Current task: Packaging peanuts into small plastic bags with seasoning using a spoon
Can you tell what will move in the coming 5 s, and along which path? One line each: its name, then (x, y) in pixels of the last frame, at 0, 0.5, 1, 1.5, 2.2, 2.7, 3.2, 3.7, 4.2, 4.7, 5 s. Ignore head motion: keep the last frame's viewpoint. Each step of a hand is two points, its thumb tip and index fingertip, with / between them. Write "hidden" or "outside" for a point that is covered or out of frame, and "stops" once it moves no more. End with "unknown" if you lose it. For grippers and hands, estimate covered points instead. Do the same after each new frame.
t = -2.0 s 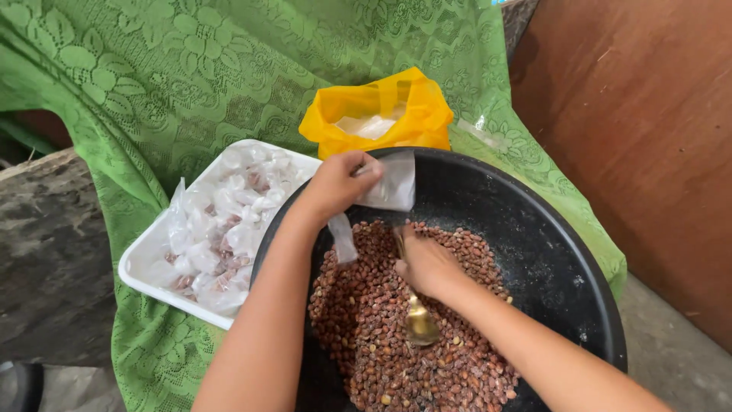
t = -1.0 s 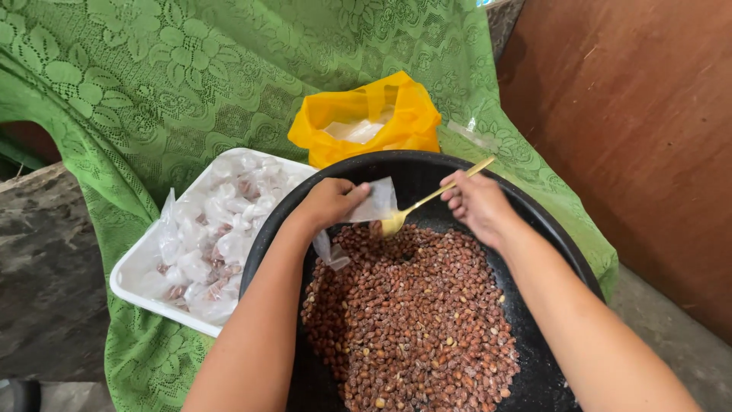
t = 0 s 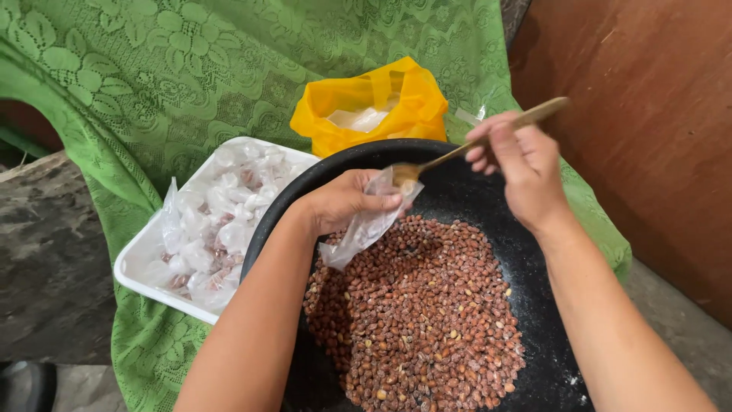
gold long-handled spoon: (471, 145) (426, 205) (477, 164) (486, 138) (435, 282) stops
small clear plastic bag: (366, 222) (359, 208) (353, 222) (362, 218) (408, 181) (454, 160) (429, 204) (417, 192) (413, 190) (432, 171) (428, 169)
left hand: (412, 201)/(406, 196) (377, 156)/(392, 176) (395, 161)/(380, 192) (391, 142)/(415, 184) (415, 131)/(426, 128) (442, 187)/(445, 203) (436, 211)/(428, 222) (400, 177)/(407, 173) (423, 187)/(423, 172) (435, 178)/(431, 169) (433, 162)/(435, 169)
right hand: (496, 121)/(471, 135) (444, 181)/(431, 193) (507, 140)/(492, 146) (523, 113)/(490, 128) (474, 165)/(448, 125) (515, 116)/(535, 106) (433, 182)/(445, 194) (426, 195)/(414, 216) (425, 178)/(426, 169) (443, 170)/(446, 173) (444, 168)/(442, 162)

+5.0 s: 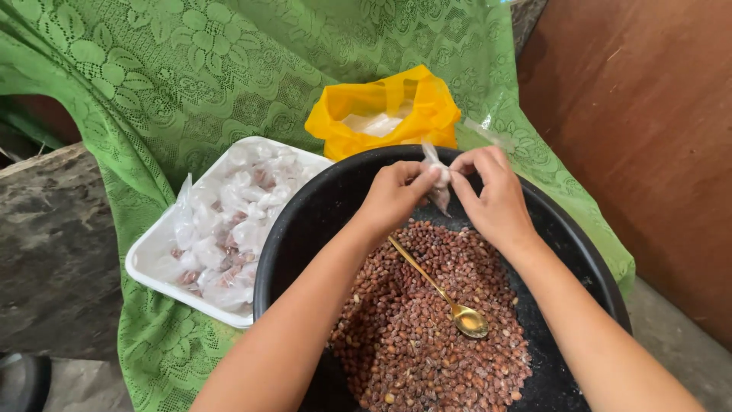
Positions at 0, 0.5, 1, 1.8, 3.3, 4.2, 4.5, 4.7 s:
small clear plastic bag: (438, 177) (434, 168) (188, 197) hidden hidden hidden hidden hidden
small clear plastic bag: hidden hidden hidden hidden (408, 95) (444, 178) (370, 197) (376, 210)
small clear plastic bag: hidden hidden hidden hidden hidden hidden (448, 288) (457, 308)
crinkled clear plastic bag: hidden hidden hidden hidden hidden hidden (471, 270) (484, 278)
left hand: (443, 170)/(444, 178) (430, 161)/(432, 170) (202, 209)/(182, 206) (394, 120)/(384, 117) (407, 112)/(394, 115) (445, 156)/(435, 158) (388, 171)/(386, 181) (392, 173)/(399, 186)
right hand: (454, 177)/(452, 170) (440, 173)/(437, 174) (471, 158)/(466, 134) (418, 282)/(419, 263) (413, 292)/(415, 278) (467, 163)/(474, 131) (475, 207)/(474, 197) (458, 197)/(462, 169)

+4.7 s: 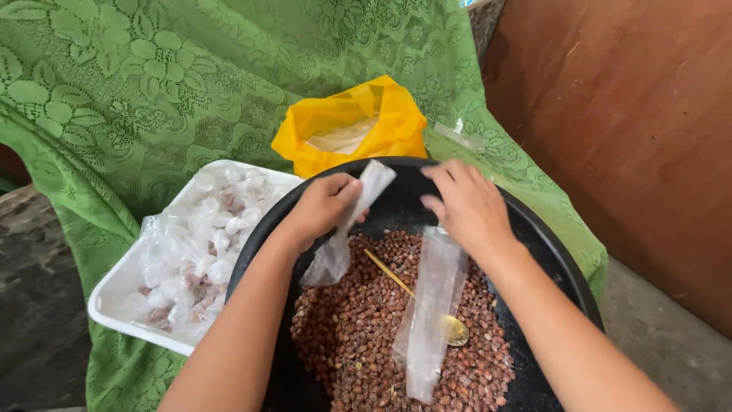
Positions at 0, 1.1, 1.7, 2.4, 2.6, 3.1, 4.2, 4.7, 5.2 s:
gold long-handled spoon: (409, 293) (409, 293) (409, 293) (409, 293) (409, 293) (409, 293) (413, 258) (430, 228) (460, 179)
small clear plastic bag: (347, 223) (392, 203) (382, 207) (366, 229) (330, 240) (317, 240) (318, 246) (318, 256) (322, 256)
small clear plastic bag: (431, 315) (431, 315) (431, 315) (431, 315) (432, 318) (411, 224) (409, 257) stops
crinkled clear plastic bag: (446, 292) (446, 292) (446, 292) (446, 292) (450, 289) (405, 203) (429, 242) stops
left hand: (358, 185)/(368, 197) (375, 213)/(365, 220) (359, 214)/(357, 213) (402, 208)/(401, 205) (365, 186)/(362, 202) (352, 171)/(353, 193) (359, 179)/(355, 206) (364, 190)/(360, 219) (373, 193)/(373, 221)
right hand: (425, 204)/(426, 176) (464, 155)/(463, 156) (451, 171)/(453, 168) (411, 204)/(398, 177) (439, 255)/(413, 241) (428, 237)/(431, 217) (411, 219)/(410, 235) (438, 181)/(433, 192) (488, 145)/(481, 151)

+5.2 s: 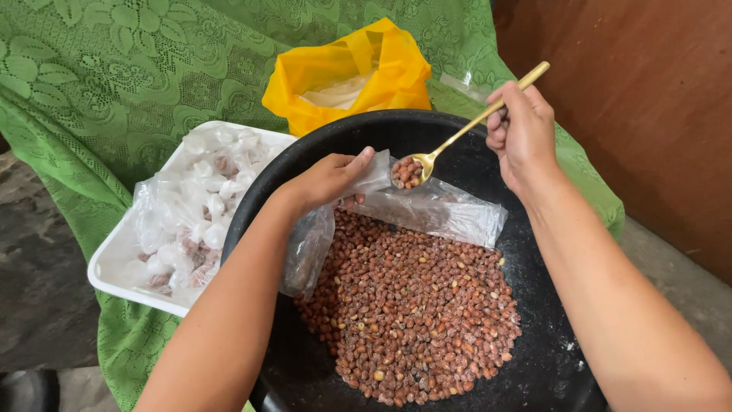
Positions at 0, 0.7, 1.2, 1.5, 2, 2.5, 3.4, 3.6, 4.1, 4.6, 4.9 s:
gold long-handled spoon: (467, 128) (458, 111) (470, 104) (446, 172) (402, 248) stops
small clear plastic bag: (321, 220) (328, 217) (341, 211) (345, 200) (372, 160) (409, 134) (392, 163) (371, 168) (382, 167) (396, 151) (405, 153)
left hand: (373, 151)/(374, 182) (370, 139)/(391, 172) (351, 114)/(395, 151) (340, 104)/(368, 133) (370, 97)/(400, 86) (396, 153)/(395, 178) (372, 157)/(372, 154) (376, 138)/(376, 136) (398, 171)/(395, 161) (400, 150)/(399, 143) (427, 160)/(427, 161)
right hand: (499, 91)/(490, 98) (497, 76)/(482, 91) (509, 93)/(508, 92) (463, 125)/(457, 133) (394, 153)/(405, 114) (484, 92)/(498, 68) (420, 171)/(406, 175) (378, 207)/(377, 228) (400, 160)/(397, 152) (406, 158)/(413, 155) (418, 153)/(416, 146)

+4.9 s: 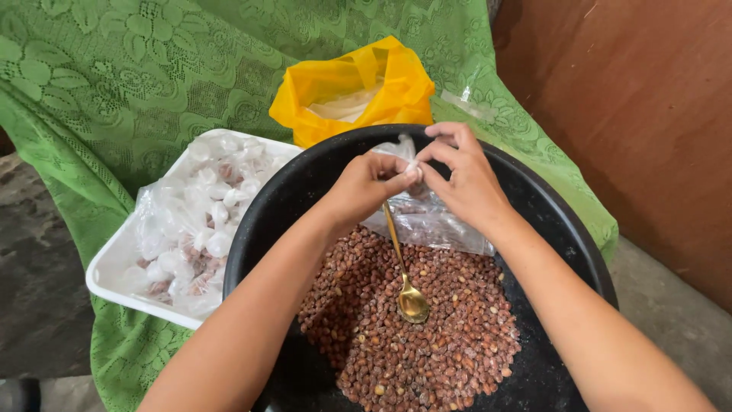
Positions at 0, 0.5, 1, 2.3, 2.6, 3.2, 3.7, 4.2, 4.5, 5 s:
small clear plastic bag: (409, 167) (405, 167) (205, 91) hidden hidden hidden hidden hidden hidden hidden
small clear plastic bag: (421, 230) (421, 230) (421, 230) (421, 230) (421, 230) (424, 196) (416, 186) (395, 142) (399, 133) (421, 181)
left hand: (431, 175)/(431, 176) (404, 149)/(405, 157) (173, 57)/(177, 83) (333, 101)/(327, 101) (368, 100)/(372, 88) (409, 190)/(409, 187) (398, 125)/(416, 133) (339, 113)/(359, 108) (326, 111)/(344, 107) (394, 177)/(403, 133)
right hand: (423, 168)/(421, 162) (412, 155)/(413, 158) (406, 226)/(402, 222) (387, 287)/(394, 273) (447, 209)/(442, 193) (445, 161)/(436, 142) (411, 196)/(409, 157) (434, 182)/(433, 145) (462, 143)/(462, 132) (450, 153)/(450, 111)

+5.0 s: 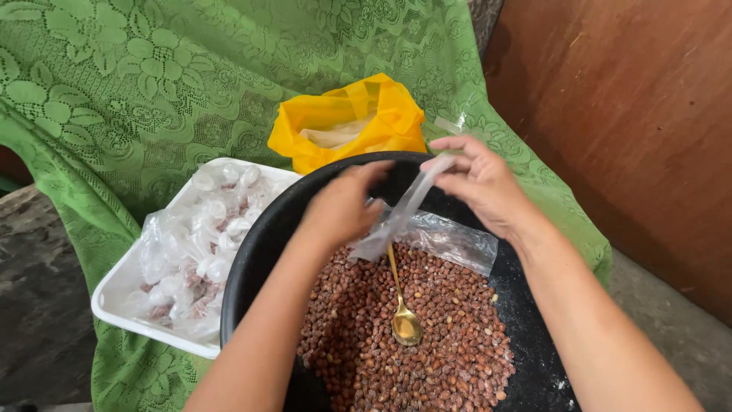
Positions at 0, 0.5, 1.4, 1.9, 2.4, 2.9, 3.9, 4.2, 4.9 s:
gold long-handled spoon: (398, 286) (398, 286) (398, 286) (398, 286) (398, 286) (411, 288) (423, 233) (454, 178) (467, 160)
small clear plastic bag: (404, 209) (390, 206) (400, 212) (414, 224) (367, 237) (342, 203) (341, 221) (342, 217) (355, 222)
left hand: (381, 204)/(390, 163) (407, 190)/(395, 191) (400, 171)/(400, 180) (402, 217)/(401, 211) (385, 182)/(385, 181) (377, 158)/(372, 168) (364, 197)/(360, 197) (365, 185)/(357, 204) (377, 190)/(361, 215)
right hand: (431, 183)/(431, 144) (425, 175)/(428, 142) (435, 154)/(426, 160) (441, 150)/(435, 160) (413, 185)/(412, 185) (386, 277)/(392, 248) (428, 197)/(422, 212) (470, 146)/(461, 156) (490, 137)/(480, 143)

